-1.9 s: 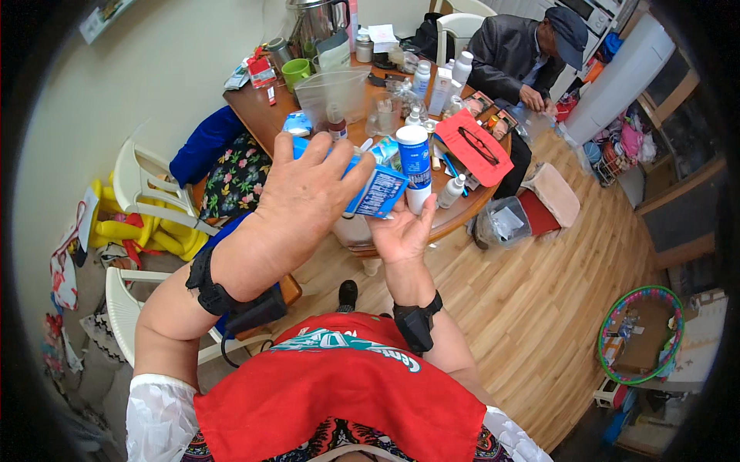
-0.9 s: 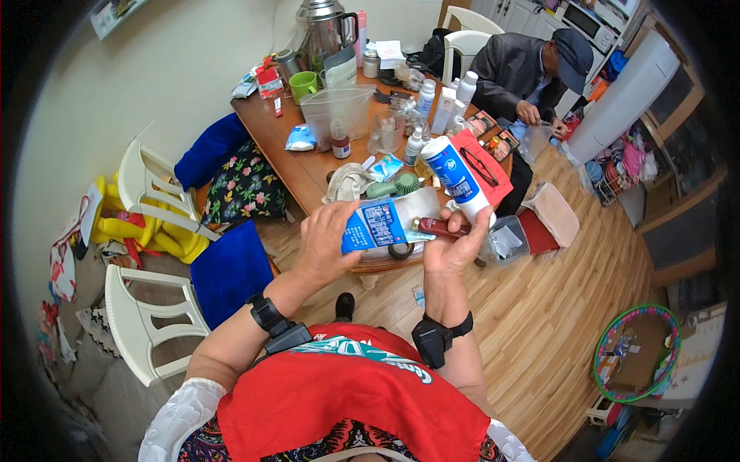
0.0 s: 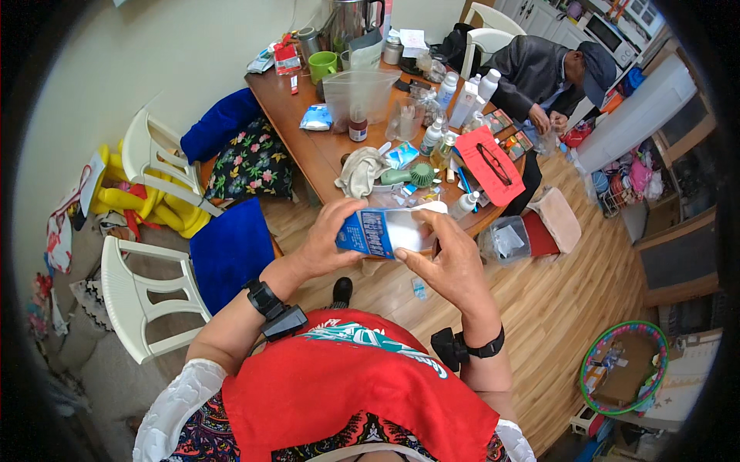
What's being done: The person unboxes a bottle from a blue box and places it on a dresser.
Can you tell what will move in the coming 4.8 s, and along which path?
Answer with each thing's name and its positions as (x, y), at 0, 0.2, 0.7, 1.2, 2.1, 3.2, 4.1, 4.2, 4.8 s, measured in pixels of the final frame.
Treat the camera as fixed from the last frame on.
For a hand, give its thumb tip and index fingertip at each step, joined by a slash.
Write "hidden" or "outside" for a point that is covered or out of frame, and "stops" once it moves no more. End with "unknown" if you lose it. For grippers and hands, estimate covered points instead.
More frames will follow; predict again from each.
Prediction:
blue carton: (370, 232) (360, 230) (354, 213) (381, 239) (375, 247) (373, 248) (379, 249) (379, 249) (376, 239)
white bottle with dark blue label: (407, 229) (367, 234) (353, 206) (387, 234) (392, 242) (383, 239) (375, 234) (376, 234) (372, 222)
small dark red bottle: (444, 230) (440, 232) (437, 254) (449, 216) (379, 238) (387, 249) hidden hidden hidden
left hand: (356, 254)/(361, 204) (344, 258)/(337, 206) (356, 250)/(332, 201) (367, 269)/(357, 219) (360, 268)/(368, 220) (365, 275)/(363, 224) (364, 287)/(359, 220) (364, 287)/(360, 220) (370, 277)/(365, 212)
right hand: (401, 253)/(421, 216) (422, 249)/(439, 215) (470, 227)/(452, 196) (468, 229)/(475, 223) (396, 243)/(389, 233) (397, 267)/(400, 252) (368, 278)/(378, 236) (368, 279)/(378, 236) (362, 273)/(385, 225)

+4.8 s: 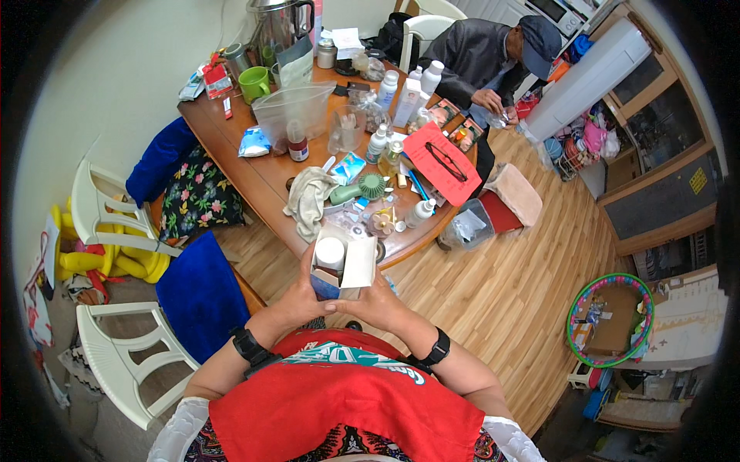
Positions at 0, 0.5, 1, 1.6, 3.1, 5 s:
blue carton: (338, 268) (334, 273) (338, 267) (336, 254) (340, 257) (352, 259)
left hand: (340, 307)/(320, 241) (332, 302)/(319, 244) (342, 292)/(328, 237) (335, 283)/(326, 225) (345, 280)/(339, 239) (362, 284)/(352, 236)
right hand: (331, 307)/(343, 252) (351, 302)/(362, 240) (337, 293)/(349, 240) (335, 268)/(350, 228) (346, 255)/(347, 232) (362, 254)/(359, 222)

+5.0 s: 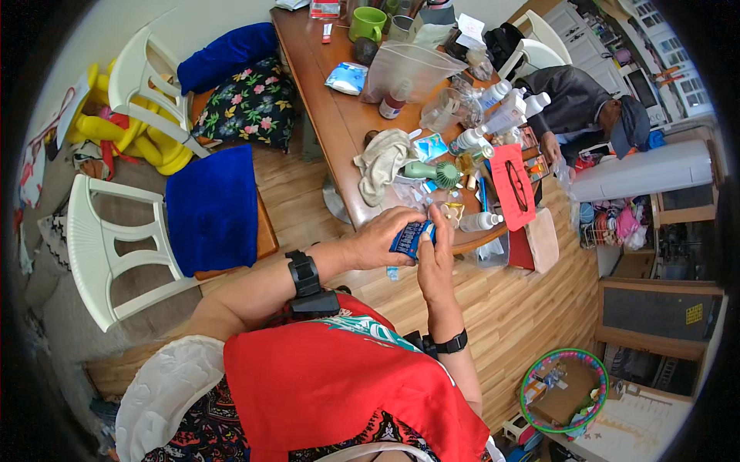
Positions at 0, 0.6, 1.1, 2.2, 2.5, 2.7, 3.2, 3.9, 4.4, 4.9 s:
blue carton: (412, 238) (411, 240) (415, 243) (385, 253) (370, 228) (373, 236) (386, 224) (373, 247) (385, 257) (438, 268)
left hand: (409, 266)/(421, 217) (409, 263)/(425, 221) (405, 265)/(420, 220) (377, 283)/(392, 226) (373, 271)/(372, 199) (372, 279)/(375, 204) (386, 269)/(369, 210) (362, 266)/(368, 229) (360, 275)/(376, 233) (346, 207)/(356, 208)
right hand: (425, 239)/(435, 207) (413, 234)/(435, 207) (430, 232)/(442, 198) (438, 220)/(423, 225) (367, 285)/(395, 232) (362, 274)/(402, 225) (371, 264)/(404, 234) (367, 283)/(374, 250) (376, 281)/(389, 246) (424, 287)/(445, 263)

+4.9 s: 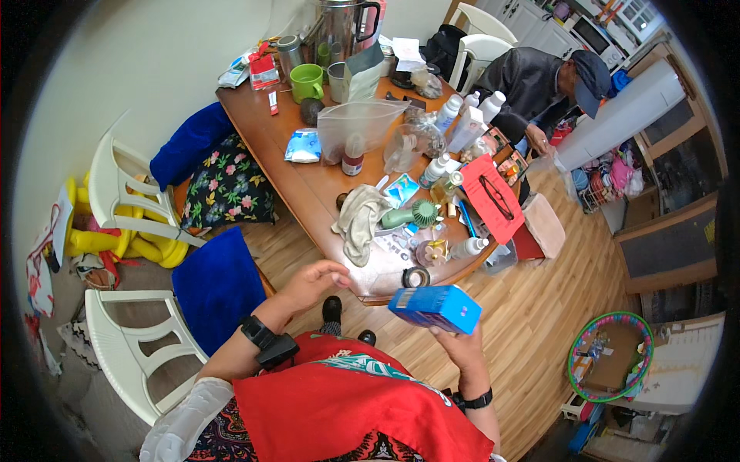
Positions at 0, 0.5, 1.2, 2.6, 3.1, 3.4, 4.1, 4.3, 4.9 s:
blue carton: (436, 310) (499, 330) (499, 359) (498, 354) (478, 420) (474, 419) (480, 402) stops
left hand: (336, 276)/(346, 273) (328, 236)/(338, 225) (373, 213)/(394, 199) (449, 139)/(460, 126) (469, 120)/(479, 102) (459, 123)/(476, 107) (451, 124)/(470, 109) (456, 118)/(472, 107) (445, 107)/(450, 87)
right hand: (427, 331)/(442, 302) (498, 337)/(512, 329) (497, 365)/(511, 361) (500, 363)/(513, 357) (481, 425)/(490, 425) (476, 424)/(486, 424) (478, 408)/(490, 407) stops

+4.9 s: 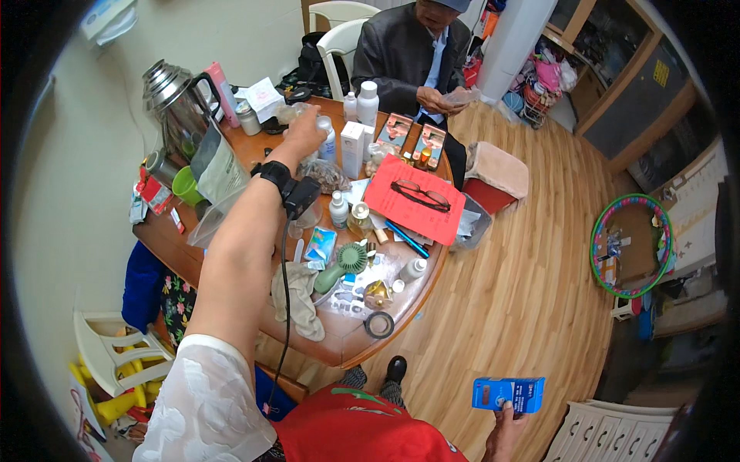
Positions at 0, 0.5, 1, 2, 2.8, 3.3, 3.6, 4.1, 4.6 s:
blue carton: (508, 395) (508, 394) (508, 394) (504, 386) (501, 387) (514, 384) (539, 433) outside outside
pale blue spray can with white cap: (326, 139) (327, 136) (318, 118) (326, 135) (318, 137) (318, 137) hidden hidden hidden
left hand: (323, 132)/(317, 108) (331, 145)/(312, 113) (315, 113)/(304, 111) (324, 138)/(310, 123) (308, 231)/(314, 220) (235, 303)/(248, 311) (291, 365)/(299, 374) outside/(503, 453) outside/(556, 461)
right hand: (510, 402)/(521, 395) (509, 400)/(513, 394) (509, 401)/(518, 393) (501, 396)/(509, 390) (502, 394)/(515, 381) (515, 394)/(531, 380) (539, 442)/(554, 428) outside outside

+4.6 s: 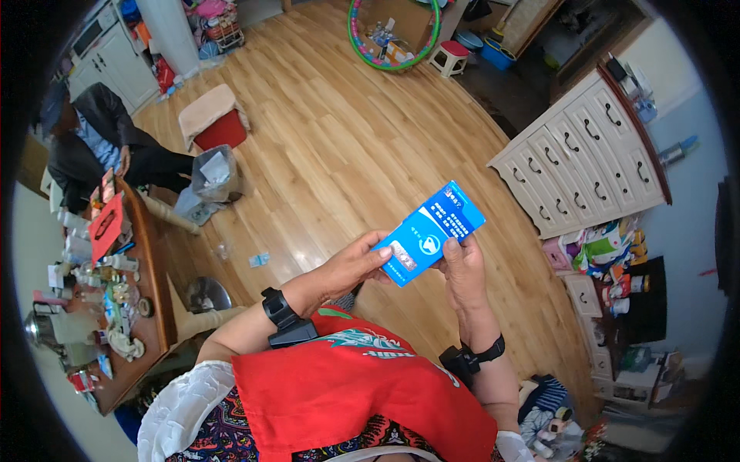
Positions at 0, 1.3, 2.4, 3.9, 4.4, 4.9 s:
blue carton: (429, 233) (556, 176) (546, 187) (522, 197) (533, 206) (547, 215)
left hand: (387, 244)/(401, 242) (531, 196)/(522, 180) (524, 212)/(520, 200) (496, 234)/(486, 193) (498, 230)/(500, 196) (515, 243)/(522, 212)
right hand: (451, 238)/(443, 223) (560, 204)/(562, 177) (551, 217)/(557, 190) (514, 227)/(523, 195) (521, 226)/(529, 191) (539, 227)/(551, 201)

